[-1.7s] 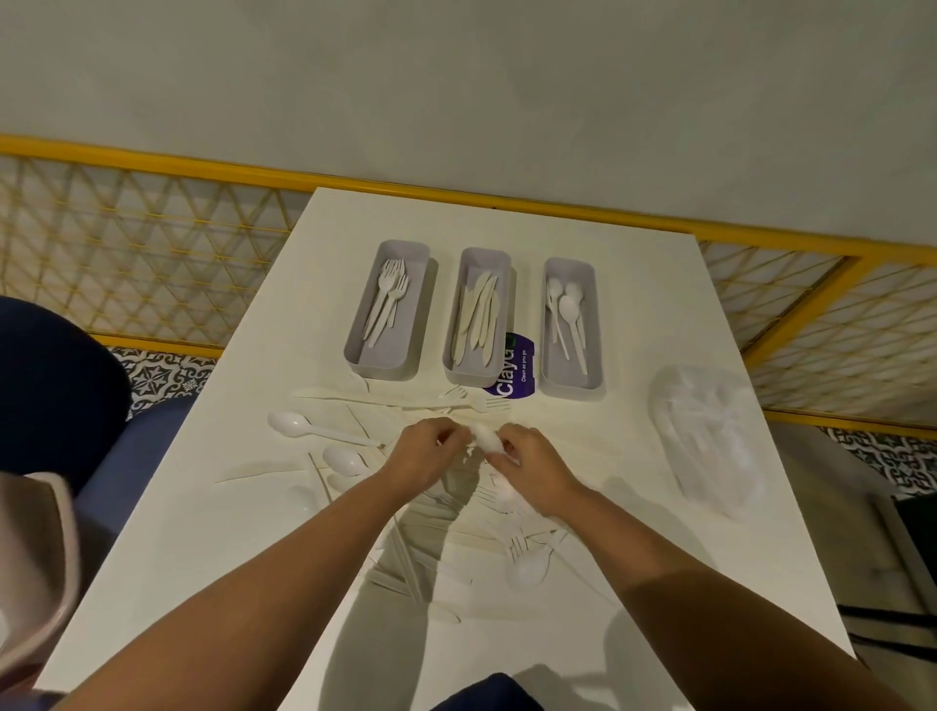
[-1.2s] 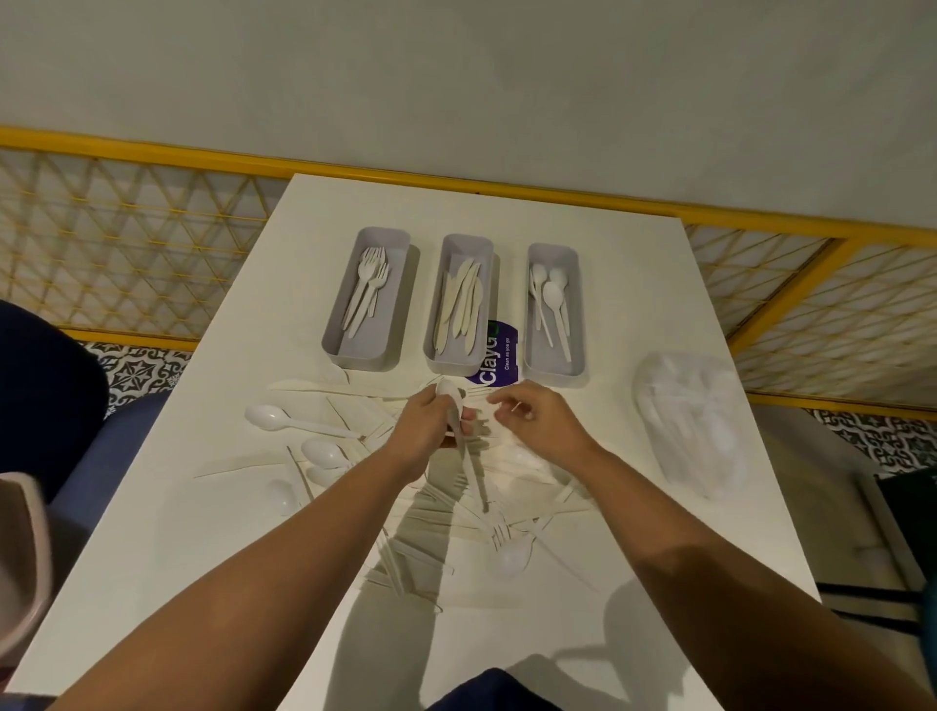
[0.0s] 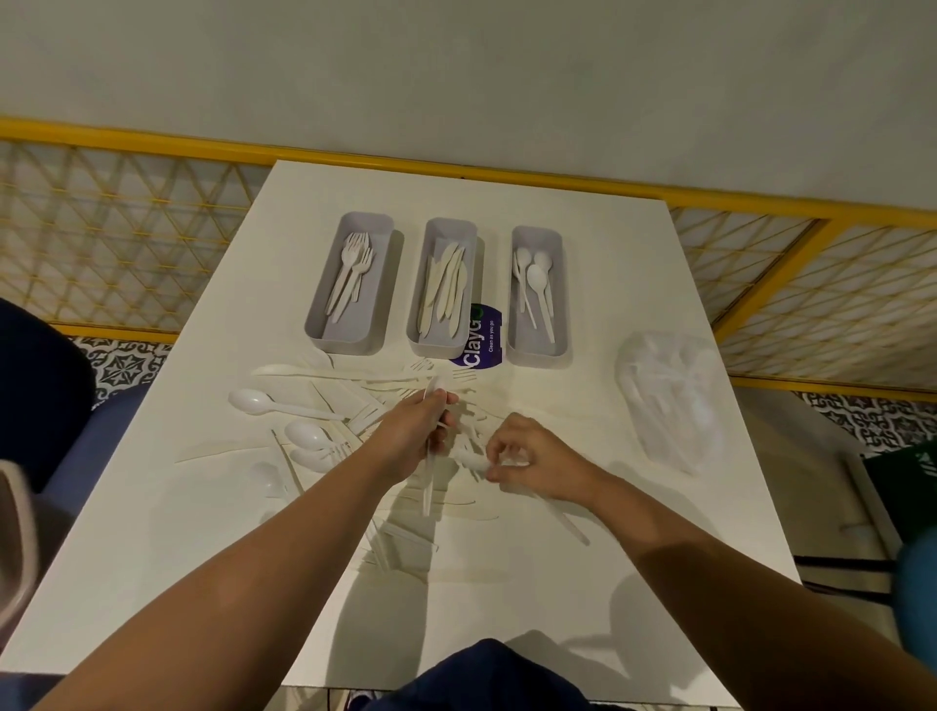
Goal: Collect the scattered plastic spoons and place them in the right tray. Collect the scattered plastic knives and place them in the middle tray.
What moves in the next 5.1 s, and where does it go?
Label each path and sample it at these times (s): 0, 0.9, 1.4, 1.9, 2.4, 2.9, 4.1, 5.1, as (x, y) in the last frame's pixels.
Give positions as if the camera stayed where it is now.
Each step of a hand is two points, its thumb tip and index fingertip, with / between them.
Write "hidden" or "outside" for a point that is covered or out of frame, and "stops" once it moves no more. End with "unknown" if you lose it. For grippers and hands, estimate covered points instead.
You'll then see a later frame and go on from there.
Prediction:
white plastic spoon: (432, 444) (456, 440) (461, 427) (483, 412) (504, 347) (550, 276) (541, 255) (540, 267)
white plastic spoon: (495, 463) (458, 427) (464, 430) (484, 416) (502, 348) (549, 277) (540, 261) hidden
white plastic spoon: (510, 457) (510, 457) (531, 448) (520, 402) (498, 352) (546, 281) (537, 261) hidden
left hand: (441, 392)/(459, 403) (456, 393)/(471, 393) (465, 388)/(474, 384) (487, 353)/(502, 363) (497, 346)/(505, 340) (520, 295)/(505, 279) (512, 320)/(504, 289) (475, 405)/(477, 400)
right hand: (485, 479)/(486, 466) (527, 417)/(515, 412) (534, 437)/(535, 421) (517, 399)/(524, 398) (503, 361)/(499, 341) (556, 300)/(555, 275) (531, 302)/(524, 300) (551, 406)/(546, 395)

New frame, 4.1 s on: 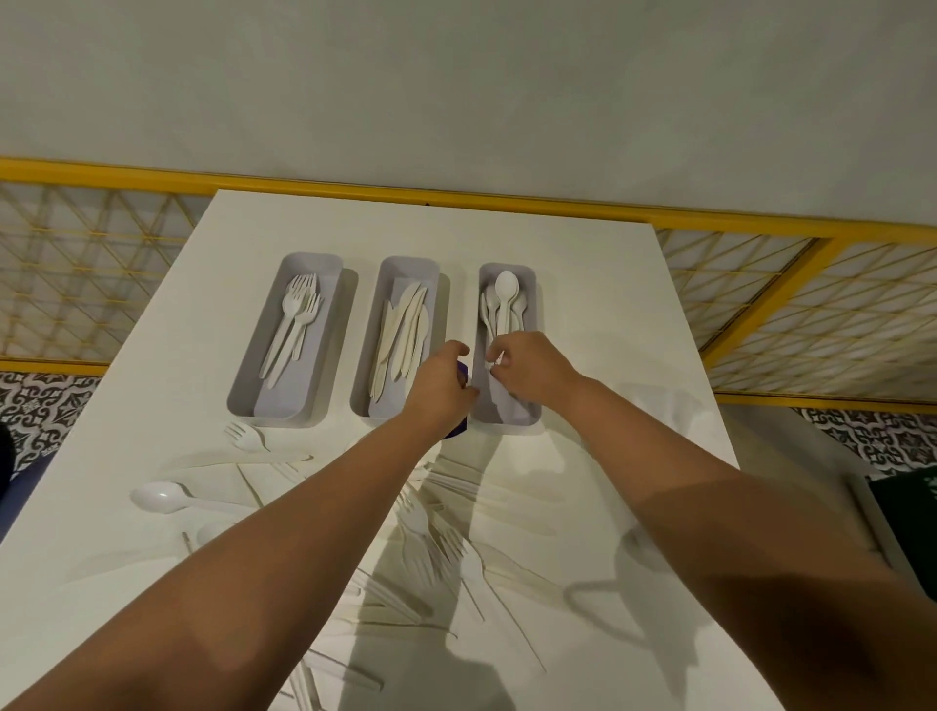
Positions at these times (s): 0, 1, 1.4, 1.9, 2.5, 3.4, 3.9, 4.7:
cream plastic knife: hidden hidden hidden hidden (429, 506) (414, 492) (417, 517) (416, 515)
cream plastic knife: (498, 513) (498, 513) (498, 513) (498, 513) (498, 513) (507, 528) (426, 506) (422, 495)
left hand: (474, 385)/(465, 347) (431, 490)/(435, 481) (428, 494)/(427, 485) (423, 493)/(418, 476) (441, 494)/(433, 477) (424, 459)/(431, 480) (426, 471)/(442, 487) (426, 462)/(446, 484)
right hand: (496, 364)/(489, 359) (521, 487)/(517, 470) (499, 515)/(498, 495) (512, 513)/(507, 486) (534, 528)/(530, 506) (487, 564)/(493, 545) (497, 511)/(501, 540) (513, 573)/(508, 555)

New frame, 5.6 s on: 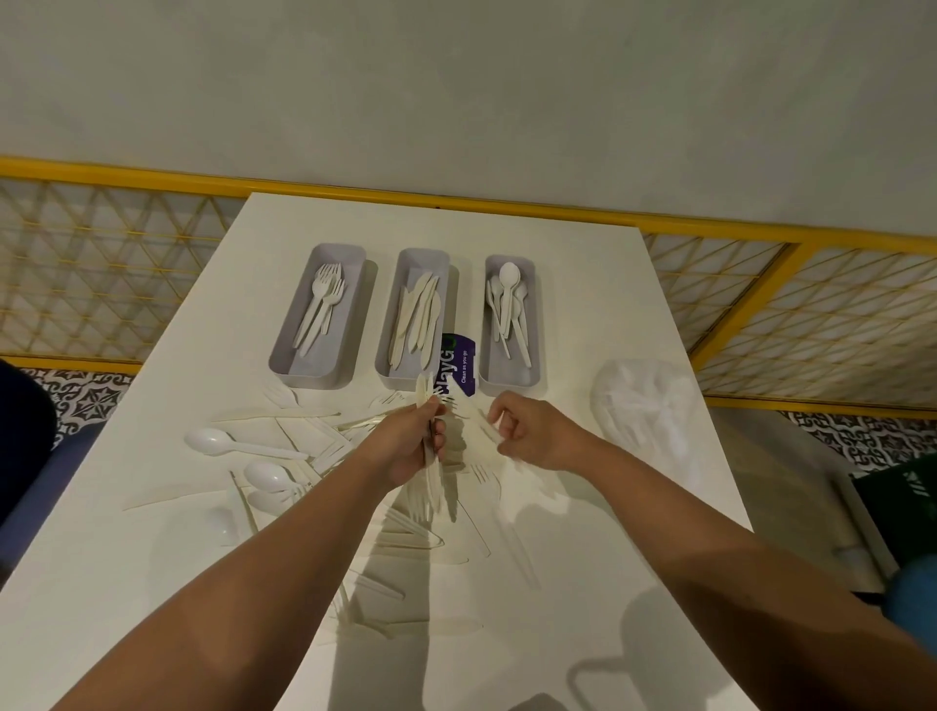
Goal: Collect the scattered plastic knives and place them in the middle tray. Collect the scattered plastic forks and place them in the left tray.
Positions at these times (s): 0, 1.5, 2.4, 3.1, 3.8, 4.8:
cream plastic knife: (429, 443) (424, 309) (414, 299) stops
cream plastic knife: (432, 450) (421, 305) (410, 295) hidden hidden hidden
cream plastic knife: (509, 447) (407, 288) (390, 277) hidden hidden hidden
white plastic fork: hidden (373, 407) (373, 407) (385, 409) (406, 410) (399, 390)
white plastic fork: (504, 519) (504, 519) (504, 519) (504, 519) (491, 474) (430, 400)
left hand: (437, 397)/(449, 414) (380, 342)/(383, 317) (380, 329)/(376, 320) (386, 400)/(390, 392) (398, 416)/(393, 420) (398, 398)/(410, 412)
right hand: (501, 447)/(489, 426) (412, 319)/(418, 320) (409, 315)/(401, 320) (419, 453)/(433, 448) (445, 420)/(452, 419) (468, 384)/(460, 389)

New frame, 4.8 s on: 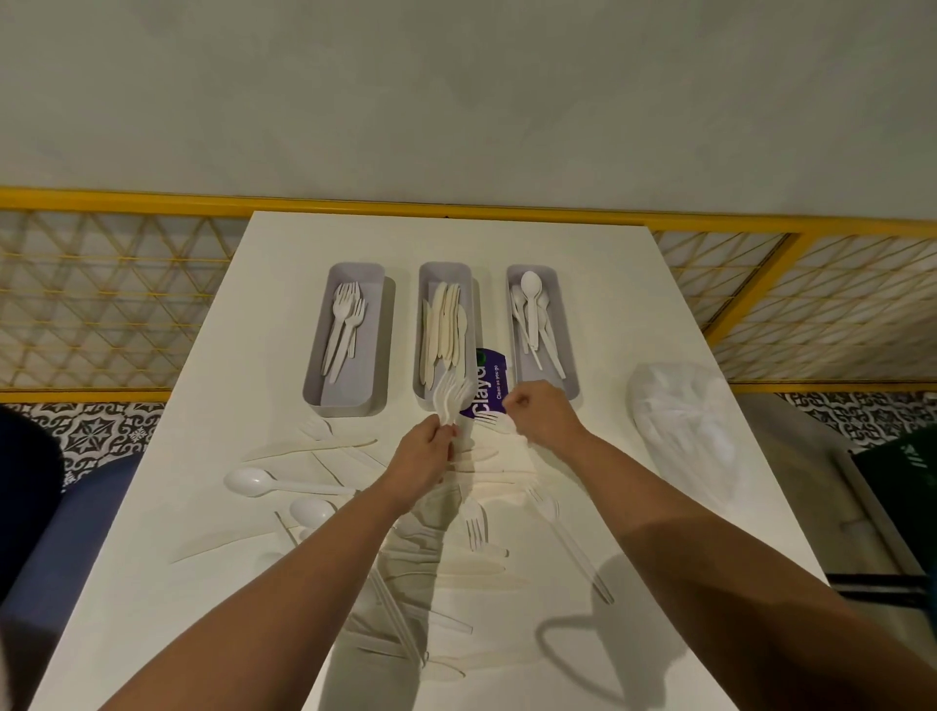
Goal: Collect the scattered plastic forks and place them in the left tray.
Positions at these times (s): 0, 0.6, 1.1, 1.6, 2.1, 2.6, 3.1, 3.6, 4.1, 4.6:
white plastic fork: (444, 415) (445, 413) (438, 417) (428, 425) (421, 421) (421, 419) (431, 411) (380, 365) (345, 330) (367, 307)
white plastic fork: (451, 413) (449, 413) (437, 417) (429, 425) (421, 420) (421, 418) (432, 411) (382, 365) (346, 331) (369, 307)
white plastic fork: (512, 428) (531, 437) (475, 415) (437, 427) (420, 422) (420, 420) (430, 411) (377, 364) (339, 327) (360, 303)
white plastic fork: (473, 509) (473, 509) (473, 509) (473, 509) (468, 502) (462, 436) (449, 398) (376, 364) (337, 327) (359, 302)
left hand: (444, 424)/(456, 437) (450, 422)/(456, 439) (445, 405)/(464, 431) (430, 424)/(443, 434) (433, 423)/(442, 433) (430, 420)/(443, 427) (442, 401)/(464, 408) (384, 359)/(410, 366) (343, 317)/(367, 338) (312, 338)/(309, 314)
right hand: (513, 404)/(503, 409) (535, 447)/(528, 419) (475, 421)/(473, 411) (461, 446)/(447, 433) (463, 522)/(469, 486) (487, 453)/(476, 430) (459, 371)/(463, 369) (386, 358)/(384, 370) (335, 346)/(335, 344) (360, 326)/(350, 323)

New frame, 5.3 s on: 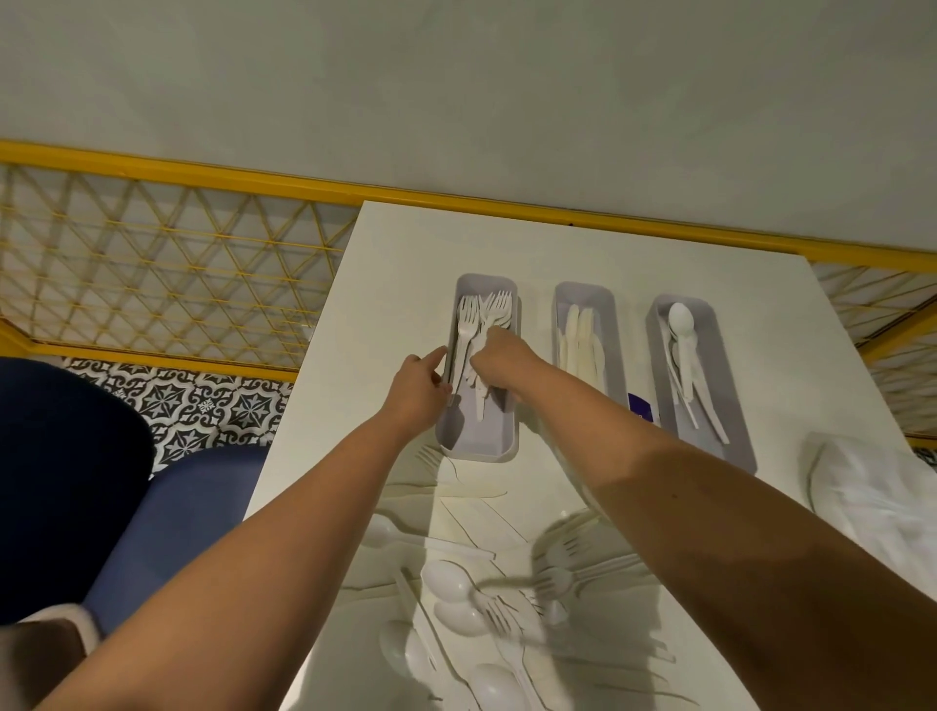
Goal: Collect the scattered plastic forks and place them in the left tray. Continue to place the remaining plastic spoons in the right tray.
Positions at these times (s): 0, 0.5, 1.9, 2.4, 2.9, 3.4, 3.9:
white plastic spoon: (413, 540) (413, 540) (364, 518) (405, 548) (395, 561) (383, 588) (407, 588)
white plastic spoon: (471, 595) (471, 595) (468, 586) (444, 556) (398, 552) (384, 578) (408, 576)
white plastic spoon: (480, 622) (480, 622) (480, 622) (480, 622) (480, 622) (476, 631) (452, 551)
left hand: (446, 379)/(444, 342) (420, 421)/(414, 419) (347, 474)/(365, 466) (392, 484)/(427, 494) (403, 497)/(421, 495) (401, 524)/(416, 526) (409, 524)/(431, 540)
right hand: (483, 359)/(471, 354) (453, 456)/(447, 463) (447, 586)/(439, 548) (426, 498)/(421, 500) (439, 530)/(432, 517) (453, 623)/(445, 628) (445, 497)/(438, 504)

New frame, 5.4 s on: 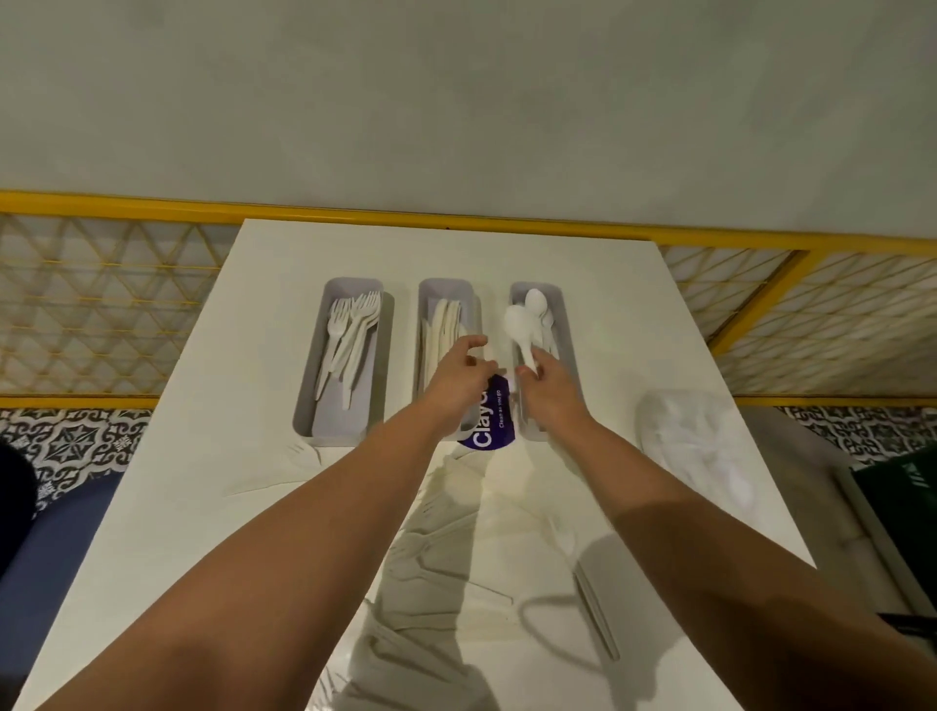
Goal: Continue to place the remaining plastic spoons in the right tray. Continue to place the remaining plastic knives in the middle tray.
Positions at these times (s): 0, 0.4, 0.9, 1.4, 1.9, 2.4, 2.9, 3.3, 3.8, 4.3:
white plastic spoon: (523, 340) (558, 332) (545, 323) (546, 337) (548, 344) stops
white plastic spoon: (523, 340) (558, 332) (545, 324) (546, 337) hidden hidden hidden hidden hidden hidden
white plastic spoon: (523, 340) (558, 332) (545, 324) (546, 337) hidden hidden hidden hidden hidden hidden
cream plastic knife: (501, 490) (501, 490) (501, 490) (501, 490) (501, 490) (480, 477) (454, 479) (425, 459) (426, 435) (391, 451)
cream plastic knife: hidden hidden hidden hidden hidden (396, 510) (396, 510) (365, 516) (407, 480) (377, 499)
left hand: (495, 362)/(490, 341) (525, 406)/(522, 359) (523, 406)/(519, 360) (507, 390)/(509, 375) (422, 455)/(424, 458) (370, 487)/(376, 493) (339, 497)/(353, 497) (357, 480)/(368, 481) (429, 482)/(433, 436) (405, 461)/(414, 476)
right hand: (523, 361)/(527, 338) (557, 364)/(564, 330) (542, 350)/(556, 329) (521, 358)/(517, 339) (489, 470)/(486, 454) (479, 468)/(467, 452) (427, 495)/(413, 475) (411, 465)/(417, 465) (403, 427)/(385, 442) (484, 523)/(479, 528)

